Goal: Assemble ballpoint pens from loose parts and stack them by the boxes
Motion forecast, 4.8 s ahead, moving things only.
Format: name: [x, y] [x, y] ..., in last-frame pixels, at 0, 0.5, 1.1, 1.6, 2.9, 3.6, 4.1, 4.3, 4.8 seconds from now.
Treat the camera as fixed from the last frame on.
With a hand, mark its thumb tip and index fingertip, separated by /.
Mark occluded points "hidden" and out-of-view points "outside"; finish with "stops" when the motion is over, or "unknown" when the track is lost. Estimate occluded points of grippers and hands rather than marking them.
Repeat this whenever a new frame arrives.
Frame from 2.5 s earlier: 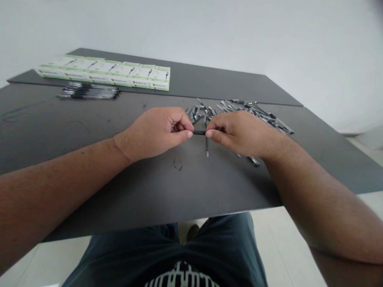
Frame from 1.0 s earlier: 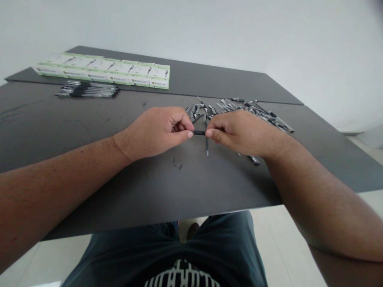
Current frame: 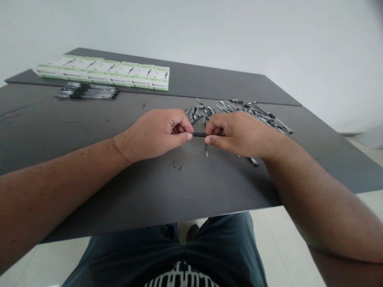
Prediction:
clear pen with black grip: [202, 135] [202, 134] [202, 135] [202, 136] [203, 136] [207, 121] [208, 116] stops
left hand: [189, 136]/[187, 136] [189, 137]/[187, 136] [190, 137]/[187, 136] [189, 137]/[187, 136] [189, 138]/[187, 137] [181, 123]/[181, 118] [186, 138]/[193, 124] [187, 139]/[191, 127] [182, 133]/[184, 130]
right hand: [206, 138]/[207, 139] [205, 138]/[208, 141] [205, 137]/[206, 140] [206, 138]/[208, 142] [206, 140]/[207, 142] [211, 125]/[209, 128] [212, 119]/[211, 122] stops

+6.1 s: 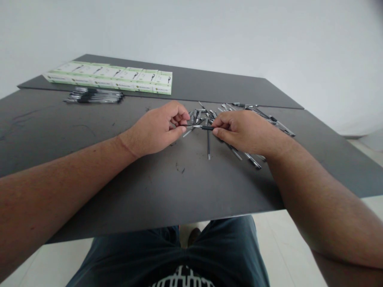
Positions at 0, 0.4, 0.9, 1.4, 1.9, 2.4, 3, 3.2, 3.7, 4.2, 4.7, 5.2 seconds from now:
clear pen with black grip: [209, 128] [209, 129] [205, 134] [204, 135] [204, 136] [203, 131] [202, 130] [201, 129] [201, 126] [201, 126] [200, 126] [197, 123]
clear pen cap with black clip: [186, 126] [186, 127] [189, 132] [193, 134] [192, 135] [190, 129] [187, 129] [184, 128] [182, 124] [181, 125] [180, 124] hidden
left hand: [183, 129]/[185, 122] [183, 130]/[186, 123] [186, 135]/[192, 127] [187, 136]/[186, 133] [186, 137]/[183, 135] [189, 135]/[193, 131] [189, 133]/[193, 131] [187, 132]/[191, 129] [186, 129]/[189, 124] [186, 130]/[189, 124] [186, 129]/[189, 124] [182, 121]/[178, 133]
right hand: [216, 131]/[211, 132] [215, 131]/[212, 133] [211, 136]/[207, 137] [211, 137]/[207, 140] [210, 138]/[207, 141] [210, 136]/[206, 136] [211, 131]/[207, 131] [212, 132]/[208, 129] [213, 129]/[211, 130] [214, 128]/[211, 131] [213, 129]/[210, 130] [219, 131]/[210, 126]

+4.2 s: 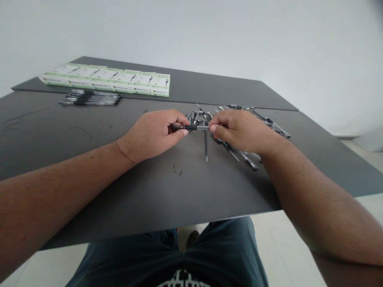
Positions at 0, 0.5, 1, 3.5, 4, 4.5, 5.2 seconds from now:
left hand: [184, 131]/[187, 126] [183, 131]/[187, 126] [180, 123]/[175, 135] unknown
right hand: [211, 130]/[209, 132] [211, 131]/[208, 132] [216, 132]/[208, 127] [208, 134]/[202, 127] [208, 135]/[202, 127] [210, 133]/[203, 125] [229, 119]/[224, 116]

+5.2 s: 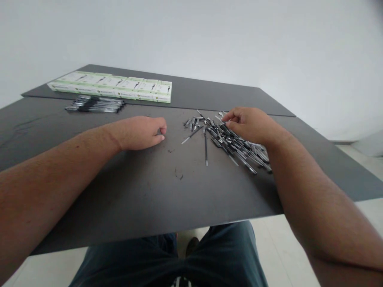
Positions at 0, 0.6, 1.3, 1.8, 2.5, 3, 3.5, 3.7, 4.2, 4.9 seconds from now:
right hand: [229, 125]/[223, 122] [236, 128]/[231, 124] [243, 126]/[237, 123] [244, 128]/[238, 126] [245, 132]/[238, 132] [245, 129]/[238, 127] [246, 132]/[238, 132] [246, 133]/[238, 132] [245, 134]/[239, 133] [244, 135]/[241, 137]

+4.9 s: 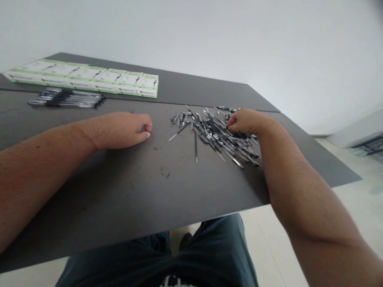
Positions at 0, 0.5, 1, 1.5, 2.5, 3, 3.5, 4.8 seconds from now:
clear pen barrel with black grip: hidden hidden [226, 119] [239, 95] [222, 99] [219, 101] [217, 104] [215, 107]
thin black ink refill: [178, 132] [178, 132] [178, 132] [178, 132] [177, 132] [169, 139] [168, 142] [166, 143]
left hand: [147, 138]/[149, 133] [147, 138]/[148, 133] [147, 137]/[148, 133] [146, 137]/[147, 132] [163, 144]/[168, 144] [153, 143]/[156, 140] [148, 141]/[158, 138] [148, 151]/[149, 153]
right hand: [233, 131]/[230, 133] [231, 129]/[231, 133] [231, 118]/[230, 122] [234, 100]/[233, 97] [218, 99]/[210, 96] [214, 102]/[207, 100] [213, 107]/[205, 104] [210, 109]/[202, 107]

